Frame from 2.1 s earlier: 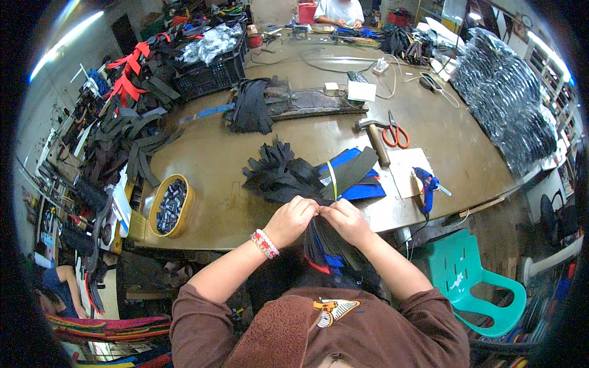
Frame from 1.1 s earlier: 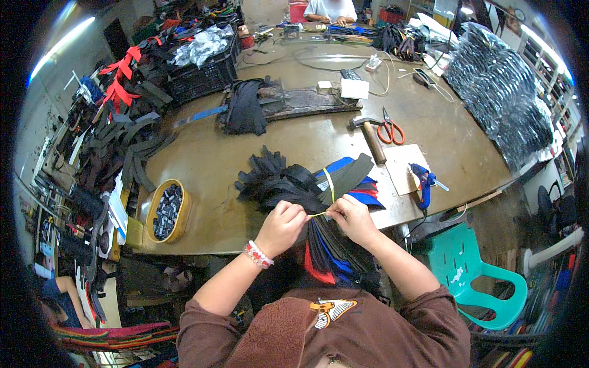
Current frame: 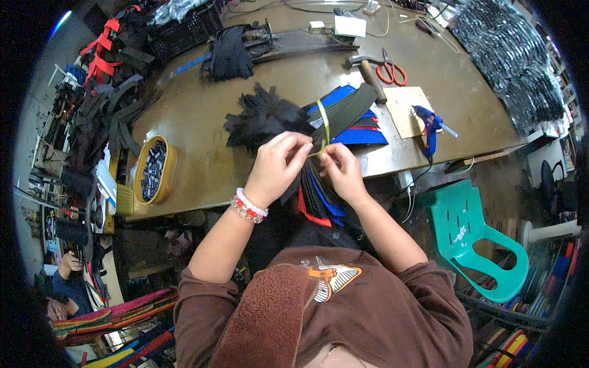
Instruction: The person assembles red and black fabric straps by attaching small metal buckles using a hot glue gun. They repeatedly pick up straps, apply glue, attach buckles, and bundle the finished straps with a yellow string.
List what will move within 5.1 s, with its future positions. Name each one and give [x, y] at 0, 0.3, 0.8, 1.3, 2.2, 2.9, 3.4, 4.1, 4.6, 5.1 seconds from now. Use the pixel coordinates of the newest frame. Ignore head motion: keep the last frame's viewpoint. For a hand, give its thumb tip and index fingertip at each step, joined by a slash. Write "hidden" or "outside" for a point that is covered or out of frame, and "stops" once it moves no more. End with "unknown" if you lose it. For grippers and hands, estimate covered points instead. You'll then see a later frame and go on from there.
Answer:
bundle of black, blue and red straps: [311, 136] [311, 128] [309, 130] [306, 128] [308, 132] [305, 131] [304, 128] [302, 128] [290, 130] [277, 120]
yellow string: [326, 133] [328, 128] [323, 128] [321, 128] [325, 132] [319, 133] [319, 128] [318, 131] [298, 131] [269, 139]
left hand: [305, 148]/[306, 146] [314, 160]/[316, 152] [312, 160]/[314, 152] [306, 155]/[305, 146] [307, 157]/[303, 154] [297, 158]/[301, 151] [301, 151]/[295, 147] [298, 155]/[295, 150] [280, 154]/[290, 152] [303, 177]/[281, 143]
right hand: [322, 153]/[322, 155] [324, 152]/[323, 154] [318, 151]/[318, 154] [313, 151]/[313, 152] [315, 154]/[318, 152] [317, 153]/[322, 151] [317, 151]/[320, 149] [317, 153]/[320, 150] [286, 171]/[313, 136] [302, 143]/[266, 148]

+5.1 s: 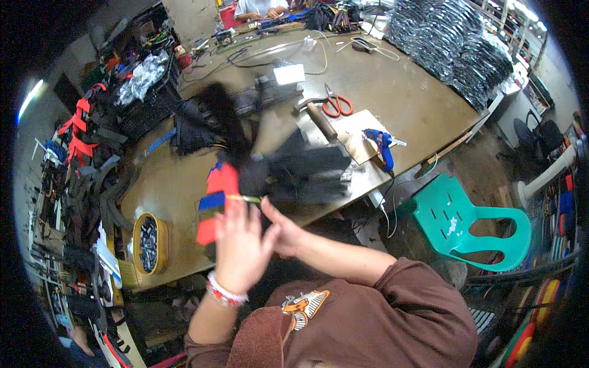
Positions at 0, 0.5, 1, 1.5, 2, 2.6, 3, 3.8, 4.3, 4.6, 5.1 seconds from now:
bundle of black, blue and red straps: [247, 179] [353, 91] [432, 86] stops
yellow string: [243, 198] [360, 70] [432, 80] stops
yellow oval bowl of buckles: [149, 244] [149, 244] [149, 244] [149, 244] [149, 244] [200, 194] [224, 177] stops
wooden drawer: [451, 145] [451, 145] [451, 145] [451, 145] [451, 145] [451, 145] [451, 145] [462, 174] stops
left hand: [274, 227]/[249, 203] [239, 269]/[240, 260] [282, 269]/[277, 261] [289, 257]/[283, 253] [251, 271]/[246, 275] [201, 216]/[203, 210] [272, 222]/[261, 200] [262, 219]/[254, 204] [262, 219]/[254, 208] stops
right hand: [267, 198]/[240, 208] [374, 91]/[365, 91] [332, 167]/[327, 157] [326, 182]/[327, 178] [331, 178]/[332, 175] [448, 172]/[451, 167] [434, 175]/[420, 170] [473, 197]/[477, 192] [442, 174]/[466, 170] [444, 177]/[468, 170] [443, 177]/[471, 173]

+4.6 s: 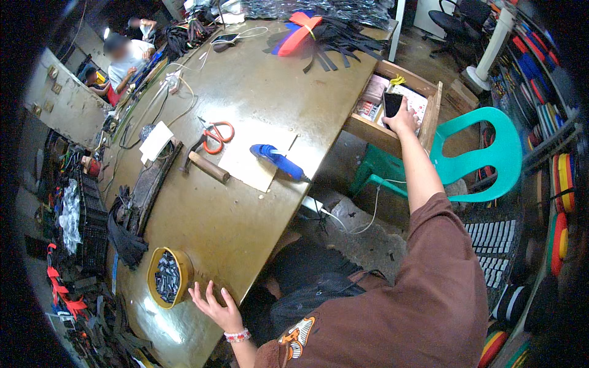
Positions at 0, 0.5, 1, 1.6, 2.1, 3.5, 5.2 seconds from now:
black smartphone: [393, 105] [394, 106] [394, 106] [395, 106] [397, 114] [400, 90] [400, 89]
right hand: [384, 122]/[406, 97] [382, 122]/[411, 98] [382, 122]/[409, 99] [383, 121]/[410, 99] [418, 104]/[435, 89] [390, 113]/[420, 90] [390, 111]/[419, 87]

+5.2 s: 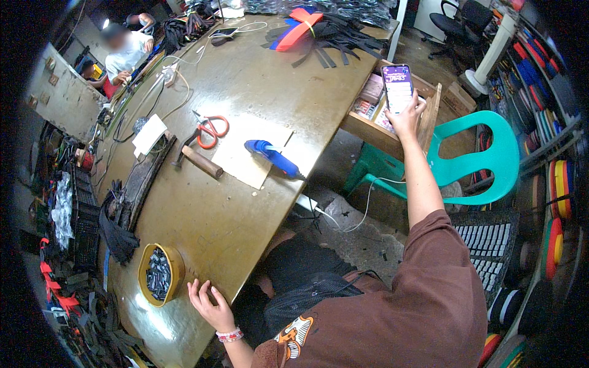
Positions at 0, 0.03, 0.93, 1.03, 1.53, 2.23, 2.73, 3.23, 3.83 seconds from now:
black smartphone: [399, 88] [398, 88] [399, 89] [398, 89] [398, 89] [398, 89] [401, 89] [401, 103] [403, 106]
right hand: [388, 111]/[419, 88] [388, 111]/[419, 88] [388, 110]/[418, 88] [388, 110]/[418, 88] [387, 111]/[418, 88] [386, 111]/[416, 89] [388, 110]/[419, 91] [391, 121]/[411, 114] [413, 110]/[435, 102]

